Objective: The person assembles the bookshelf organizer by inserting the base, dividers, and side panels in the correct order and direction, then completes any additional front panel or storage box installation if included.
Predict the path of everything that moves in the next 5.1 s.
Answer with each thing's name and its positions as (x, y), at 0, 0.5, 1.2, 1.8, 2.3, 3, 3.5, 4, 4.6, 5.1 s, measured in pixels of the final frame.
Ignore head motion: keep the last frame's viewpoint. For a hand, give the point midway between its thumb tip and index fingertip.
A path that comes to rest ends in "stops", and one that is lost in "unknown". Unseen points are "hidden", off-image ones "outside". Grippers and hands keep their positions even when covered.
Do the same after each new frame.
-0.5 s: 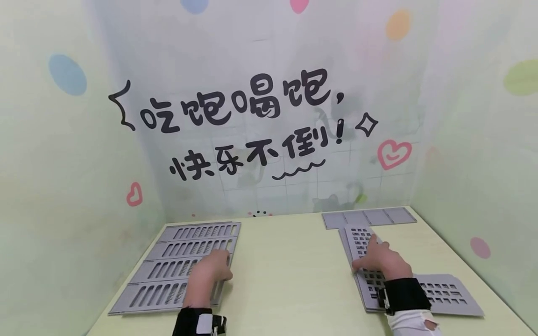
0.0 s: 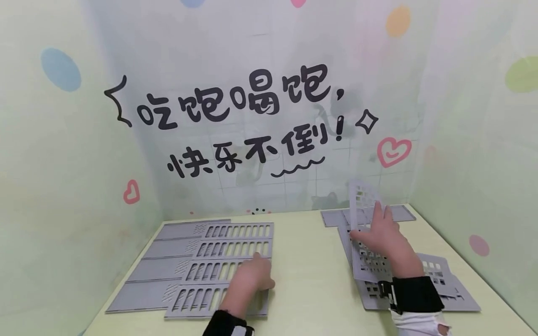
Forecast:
gray slotted base plate: (223, 268) (268, 273) (265, 271) (266, 270) (265, 271) (265, 271) (264, 270) stops
gray L-shaped lattice divider: (380, 252) (371, 238) (357, 204) (332, 200) (321, 201) (318, 201) (313, 200) (295, 202) (254, 206) (249, 205)
right hand: (358, 218) (356, 209) (347, 183) (316, 182) (308, 185) (320, 200) (318, 204) (298, 213) (263, 215) (254, 212)

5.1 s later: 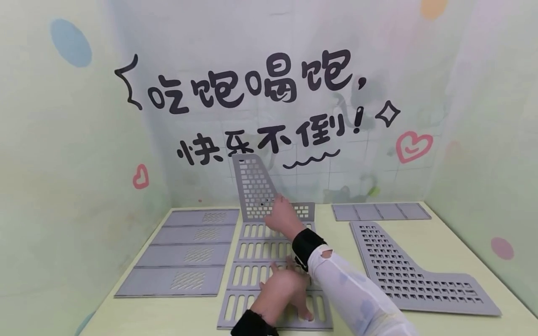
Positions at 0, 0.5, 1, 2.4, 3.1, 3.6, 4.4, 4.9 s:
gray L-shaped lattice divider: (396, 273) (396, 273) (397, 274) (364, 225) (348, 215) (345, 215) (346, 220) (335, 213)
right hand: (265, 204) (298, 202) (370, 233) (360, 198) (344, 196) (355, 210) (362, 224) (355, 221)

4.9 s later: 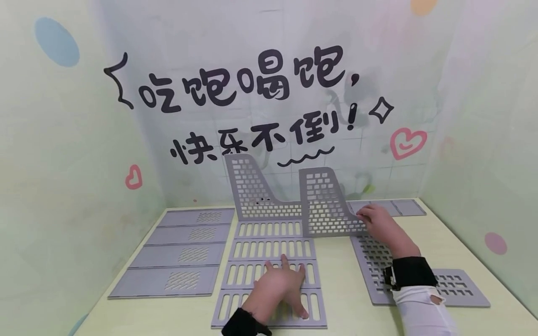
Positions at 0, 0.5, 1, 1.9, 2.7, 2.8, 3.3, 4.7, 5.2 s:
gray L-shaped lattice divider: (329, 211) (319, 211) (320, 210) (261, 213) stops
gray L-shaped lattice divider: (384, 269) (384, 269) (384, 269) (384, 269) (384, 269) (384, 269) (392, 271) (357, 224) (353, 231)
right hand: (350, 218) (348, 215) (363, 215) (306, 230) (312, 227) (320, 227) (363, 238) (345, 197) (338, 206)

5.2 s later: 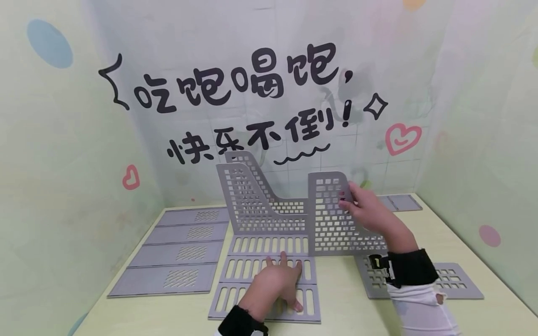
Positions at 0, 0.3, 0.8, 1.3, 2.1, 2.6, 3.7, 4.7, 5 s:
gray L-shaped lattice divider: (340, 224) (340, 225) (339, 225) (331, 227) (286, 228) (284, 227) (251, 229) (250, 227) (254, 221)
right hand: (332, 202) (333, 203) (342, 229) (334, 238) (289, 234) (339, 248) (304, 249) (300, 244) (326, 231)

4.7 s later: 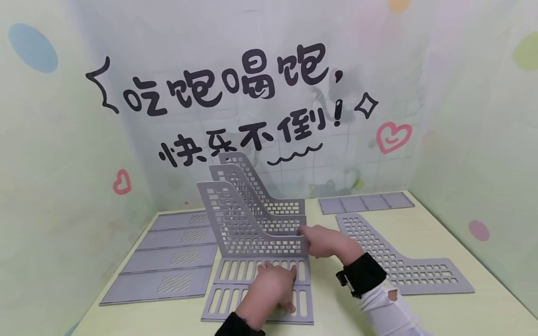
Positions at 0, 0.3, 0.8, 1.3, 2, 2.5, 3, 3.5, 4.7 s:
gray slotted base plate: (260, 263) (261, 263) (264, 259) (266, 256) (267, 259) (266, 260) (266, 260) (270, 259) (269, 280)
gray L-shaped lattice divider: (379, 263) (379, 263) (378, 263) (382, 261) (358, 213) (342, 235) (336, 237) (346, 236) (287, 242)
left hand: (286, 287) (287, 286) (285, 278) (286, 277) (251, 260) (212, 269) (219, 269) (226, 271) (225, 266)
right hand: (295, 244) (320, 230) (353, 240) (356, 228) (350, 194) (335, 218) (331, 222) (344, 238) (293, 247)

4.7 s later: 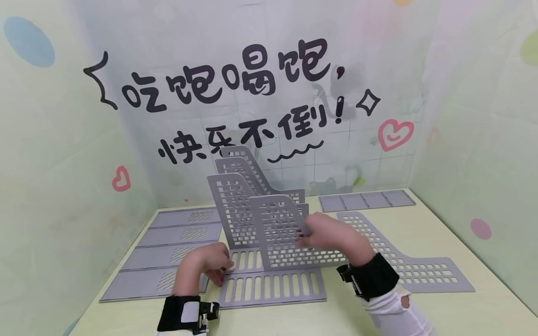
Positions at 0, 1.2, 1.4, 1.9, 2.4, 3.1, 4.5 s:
gray slotted base plate: (269, 278) (271, 285) (271, 285) (271, 285) (276, 277) (282, 268) (282, 269)
gray L-shaped lattice divider: (288, 242) (251, 246) (246, 245) (249, 241) (258, 229) stops
gray L-shaped lattice divider: (380, 260) (380, 260) (380, 260) (380, 260) (380, 260) (380, 262) (365, 242)
left hand: (225, 264) (223, 262) (220, 263) (229, 266) (234, 257) (238, 254) (238, 253)
right hand: (293, 246) (276, 259) (270, 259) (271, 259) (330, 219) (369, 249) (362, 232)

